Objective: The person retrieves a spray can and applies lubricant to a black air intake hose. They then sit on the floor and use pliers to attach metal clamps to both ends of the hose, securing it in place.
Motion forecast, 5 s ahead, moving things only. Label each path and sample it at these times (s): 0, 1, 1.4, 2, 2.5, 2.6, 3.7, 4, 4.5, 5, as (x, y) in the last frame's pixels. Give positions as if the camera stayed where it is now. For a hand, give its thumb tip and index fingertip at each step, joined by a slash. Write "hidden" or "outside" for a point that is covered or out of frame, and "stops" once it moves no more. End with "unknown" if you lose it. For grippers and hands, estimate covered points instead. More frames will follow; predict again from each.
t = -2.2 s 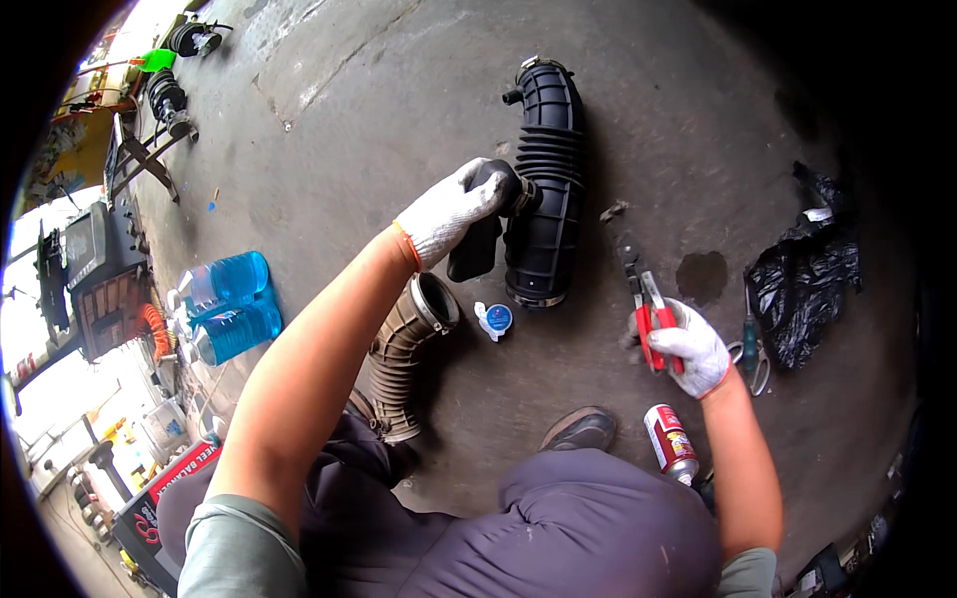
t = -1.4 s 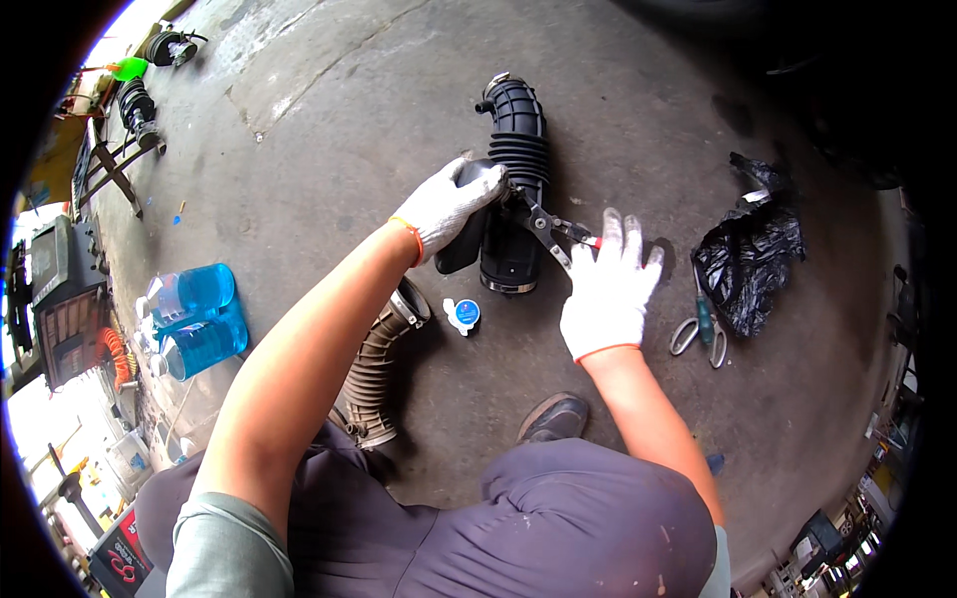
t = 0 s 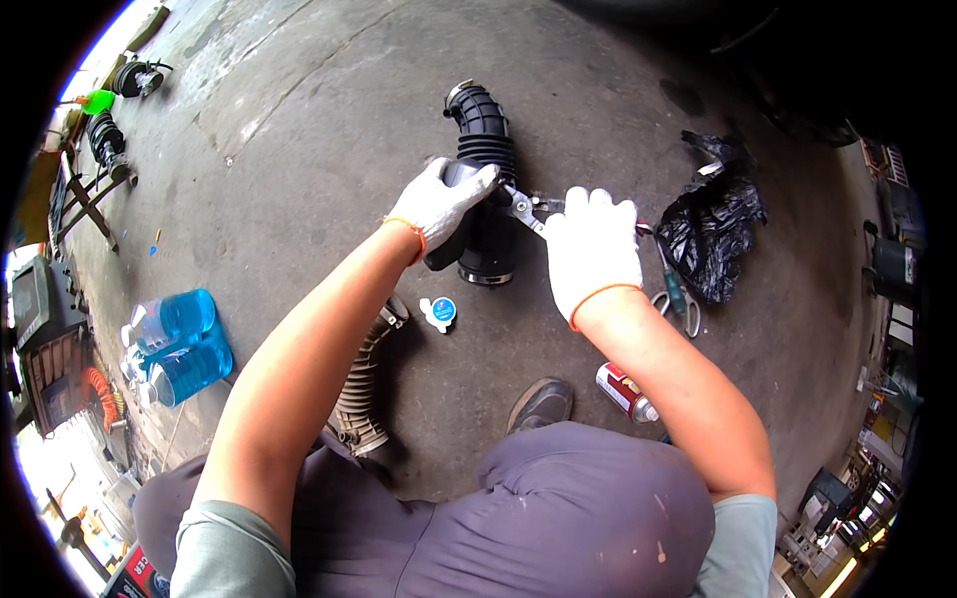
black air intake hose with resonator: (484, 179) (495, 185) (499, 183) (488, 191) (488, 189) (487, 187) (502, 197) (592, 147) (652, 173) (654, 174)
red-handled hose clamp pliers: (541, 217) (549, 213) (552, 223) (549, 223) (552, 216) (548, 214) (609, 285) stops
large metal band clamp: (459, 90) (476, 91) (484, 88) (464, 92) (478, 92) (479, 90) (514, 79) outside (679, 0) (668, 0)
left hand: (494, 176)/(459, 175) (502, 164)/(459, 172) (500, 195)/(467, 174) (508, 183)/(452, 176) (484, 173)/(460, 181) (478, 166)/(464, 176) (443, 244)/(454, 195) (509, 199)/(504, 143) (562, 155)/(549, 174) (585, 177)/(559, 184)
right hand: (566, 236)/(571, 232) (579, 222)/(577, 213) (573, 229)/(569, 220) (570, 228)/(566, 223) (571, 224)/(567, 216) (568, 225)/(565, 214) (521, 243)/(513, 208) (550, 215)/(565, 163) (598, 229)/(651, 170) (627, 223)/(649, 164)

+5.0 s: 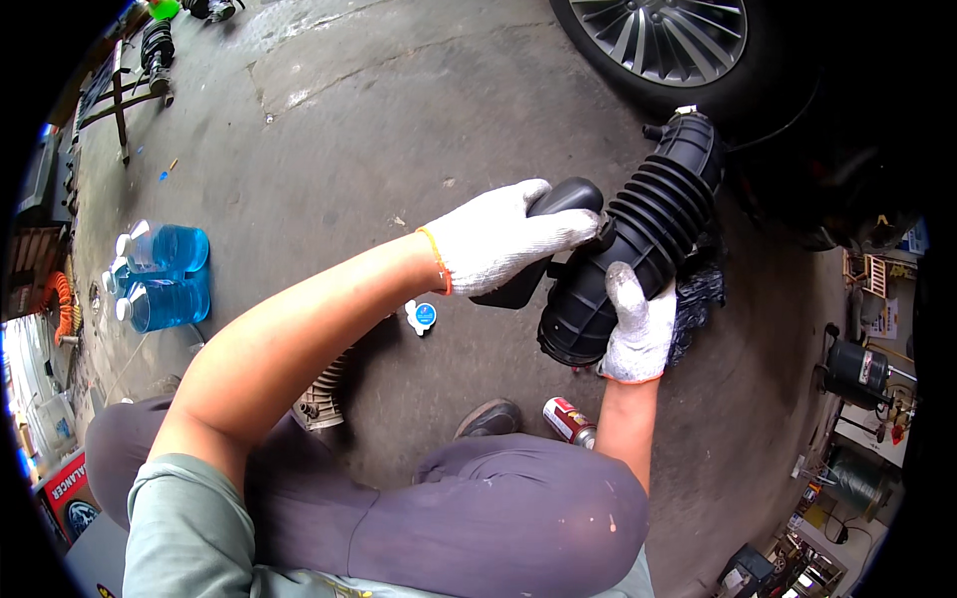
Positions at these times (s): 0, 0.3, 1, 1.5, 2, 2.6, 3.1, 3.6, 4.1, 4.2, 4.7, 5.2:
black air intake hose with resonator: (640, 239) (650, 257) (624, 296) (633, 300) (630, 320) (632, 317) (599, 291) (535, 294) (540, 303) (541, 304) (519, 303) (492, 354)
large metal band clamp: (692, 115) (712, 130) (668, 181) (687, 181) (687, 209) (688, 207) (658, 196) (556, 174) (616, 227) (623, 236) (618, 253) (594, 287)
left hand: (592, 228)/(567, 229) (604, 252)/(576, 235) (590, 287)/(576, 274) (604, 277)/(592, 266) (595, 268)/(576, 261) (600, 265)/(588, 265) (565, 264)/(565, 265) (567, 238)/(556, 253) (592, 318)/(558, 254) (584, 320)/(562, 250) (564, 320)/(557, 245) (555, 358)/(527, 309)
right hand: (611, 270)/(638, 232) (635, 275)/(667, 240) (606, 341)/(603, 302) (605, 355)/(615, 321) (593, 375)/(611, 339) (568, 384)/(589, 343) (612, 340)/(573, 296) (554, 341)/(507, 309) (598, 291)/(620, 290) (603, 295)/(613, 293) (590, 310)/(596, 309) (605, 325)/(605, 322)

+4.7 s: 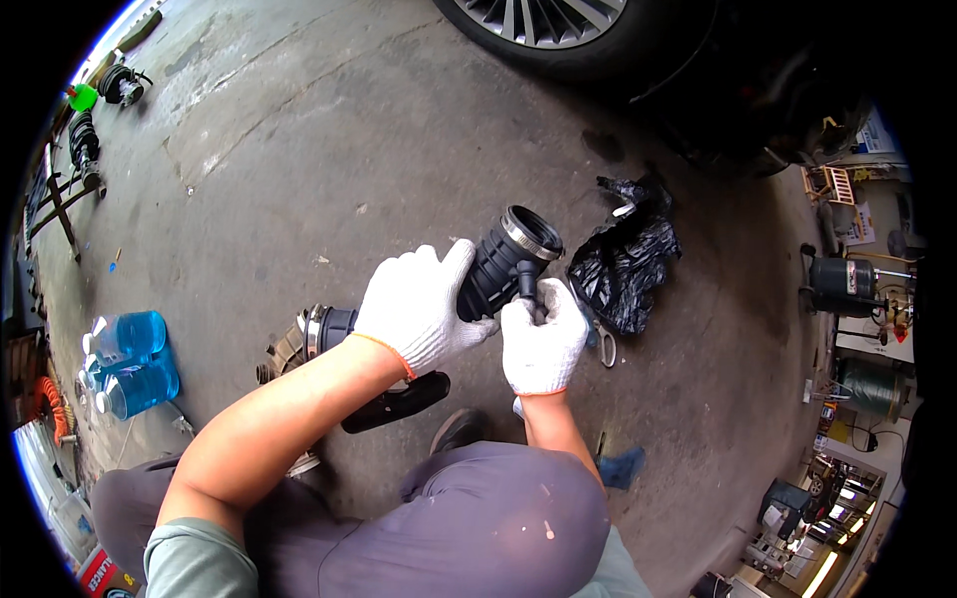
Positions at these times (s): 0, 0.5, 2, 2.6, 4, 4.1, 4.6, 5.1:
black air intake hose with resonator: (441, 314) (431, 369) (427, 307) (253, 220) (248, 246) stops
gray scissors: (601, 342) (601, 342) (646, 352) (425, 335) (444, 340) stops
dusty brown air intake hose: (286, 359) (286, 359) (286, 359) (286, 359) (289, 393) (300, 381) (332, 260) (347, 259)
large metal band clamp: (528, 236) (515, 277) (536, 177) (265, 122) hidden hidden (248, 166) (248, 166)
left hand: (487, 321)/(462, 246) (486, 361)/(454, 317) (451, 191)/(475, 253) (272, 166)/(281, 181) (316, 429)/(288, 405) (332, 416)/(299, 401) (371, 285)/(320, 281) (388, 285)/(340, 273)
right hand: (514, 303)/(520, 300) (535, 314)/(535, 310) (613, 379)/(613, 351) (436, 352)/(440, 332) (367, 425)/(379, 412) (355, 437)/(369, 421) (369, 354)/(388, 351) (382, 351)/(387, 349)

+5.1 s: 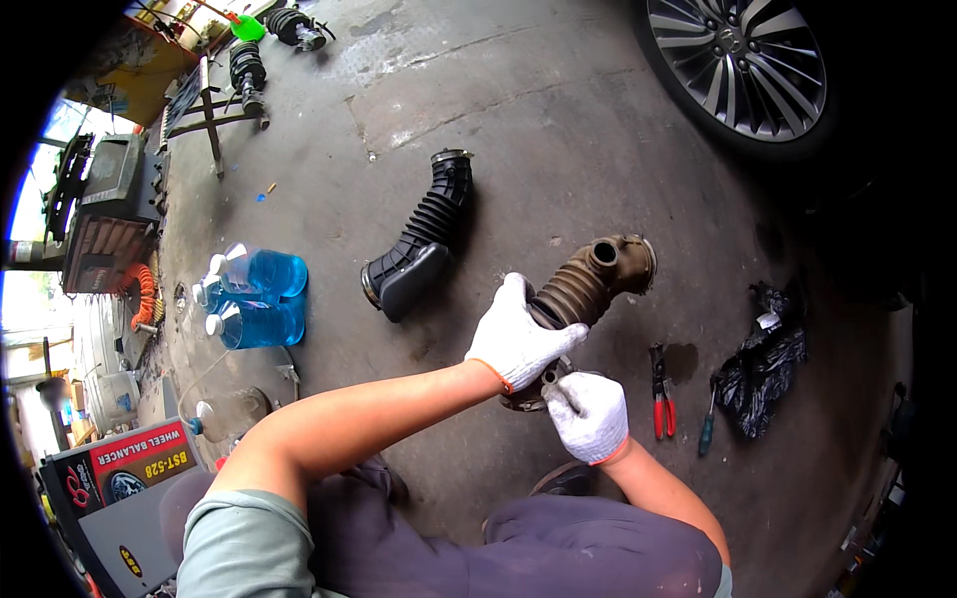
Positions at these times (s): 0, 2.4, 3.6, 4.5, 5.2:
black air intake hose with resonator: (428, 227) (542, 383) (620, 337) (581, 348) (562, 410)
dusty brown air intake hose: (568, 303) (531, 312) stops
large metal band clamp: (450, 157) (627, 283) (662, 310) (624, 237) (659, 339)
small metal spring clamp: (550, 377) (631, 321) (697, 365) (640, 288) (653, 388)
left hand: (579, 332)/(531, 301) (608, 375)/(576, 333) (644, 387)/(639, 275) (620, 307)/(620, 256) (633, 385)/(645, 343)
right hand: (553, 393)/(558, 393) (624, 333)/(632, 349) (678, 371)/(659, 380) (704, 344)/(671, 360) (682, 351)/(697, 349)

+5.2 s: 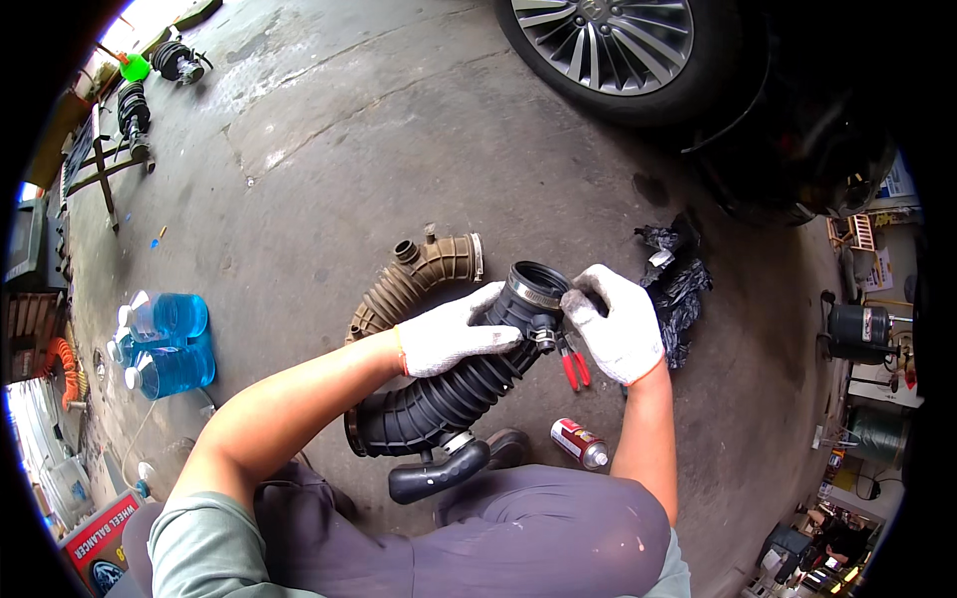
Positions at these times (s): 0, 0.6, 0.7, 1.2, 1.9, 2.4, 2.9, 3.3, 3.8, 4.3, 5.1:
black air intake hose with resonator: (464, 381) (502, 322) (504, 326) (489, 331) (470, 309) (460, 317) (458, 355) (467, 369) (470, 389) (479, 384) (468, 387)
large metal band clamp: (537, 290) (557, 325) (559, 332) (554, 366) (553, 369) (540, 389) (530, 413) (526, 399) (519, 407) (521, 395) (495, 324)
small metal spring clamp: (544, 338) hidden hidden hidden hidden hidden hidden hidden hidden hidden (485, 392)
left hand: (521, 339)/(528, 300) (508, 353)/(540, 266) (502, 357)/(544, 272) (501, 364)/(562, 307) (486, 337)/(546, 319) (483, 349)/(536, 340) (478, 373)/(534, 355) (478, 385)/(522, 343) (473, 422)/(511, 357) (475, 398)/(507, 342) (465, 397)/(511, 322)
right hand: (563, 297)/(580, 293) (571, 362)/(584, 301) (570, 370)/(587, 302) (571, 406)/(589, 346) (585, 340)/(574, 338) (531, 393)/(555, 371) (530, 421)/(549, 385) (531, 396)/(531, 387) (528, 400)/(534, 396) (523, 398)/(541, 382) (577, 305)/(538, 329)

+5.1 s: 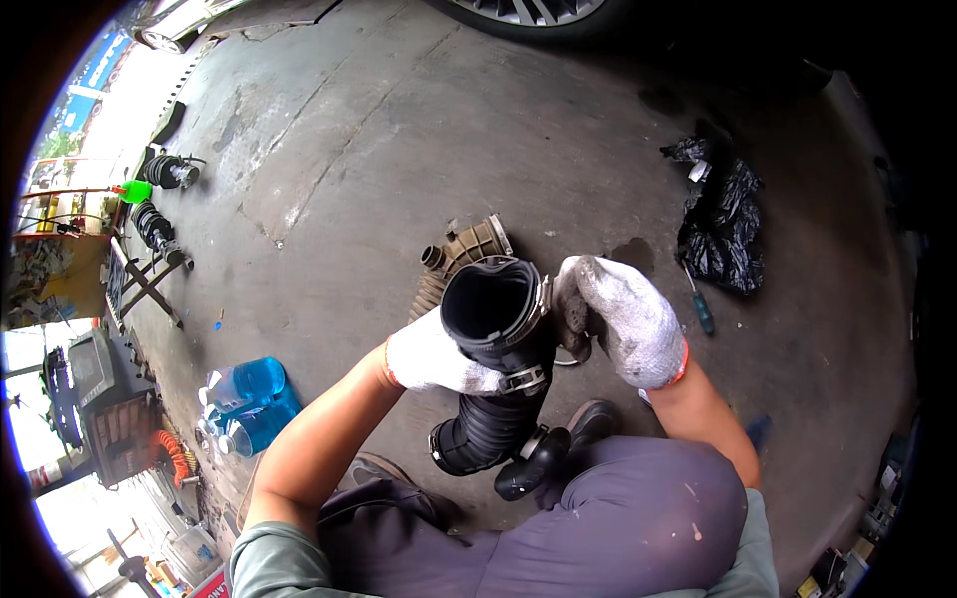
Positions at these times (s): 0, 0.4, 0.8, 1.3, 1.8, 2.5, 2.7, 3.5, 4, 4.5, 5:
black air intake hose with resonator: (496, 381) (497, 394) (492, 431) (473, 454) (484, 434) (487, 460) (483, 467) (479, 472) (480, 468) (487, 456) (492, 465)
large metal band clamp: (501, 311) (548, 300) (569, 346) (555, 401) (536, 391) (528, 402) (532, 419) (529, 423) (533, 418) (542, 414) (579, 388)
small metal spring clamp: (523, 380) (563, 361) (585, 403) (558, 445) hidden hidden hidden hidden hidden hidden hidden
left hand: (502, 390)/(534, 298) (540, 371)/(569, 320) (551, 409)/(564, 352) (525, 444)/(528, 390) (534, 421)/(533, 375) (522, 406)/(523, 396) (521, 419)/(524, 407) (516, 423)/(519, 413) (530, 421)/(525, 411) (540, 416)/(537, 400) (541, 452)/(537, 409)
right hand: (582, 263)/(553, 300) (578, 282)/(566, 230) (568, 340)/(544, 303) (553, 403)/(528, 360) (540, 384)/(521, 350) (531, 398)/(535, 389) (537, 411)/(544, 421) (529, 431)/(539, 411) (541, 431)/(552, 425) (549, 414)/(553, 410) (576, 405)/(581, 390)

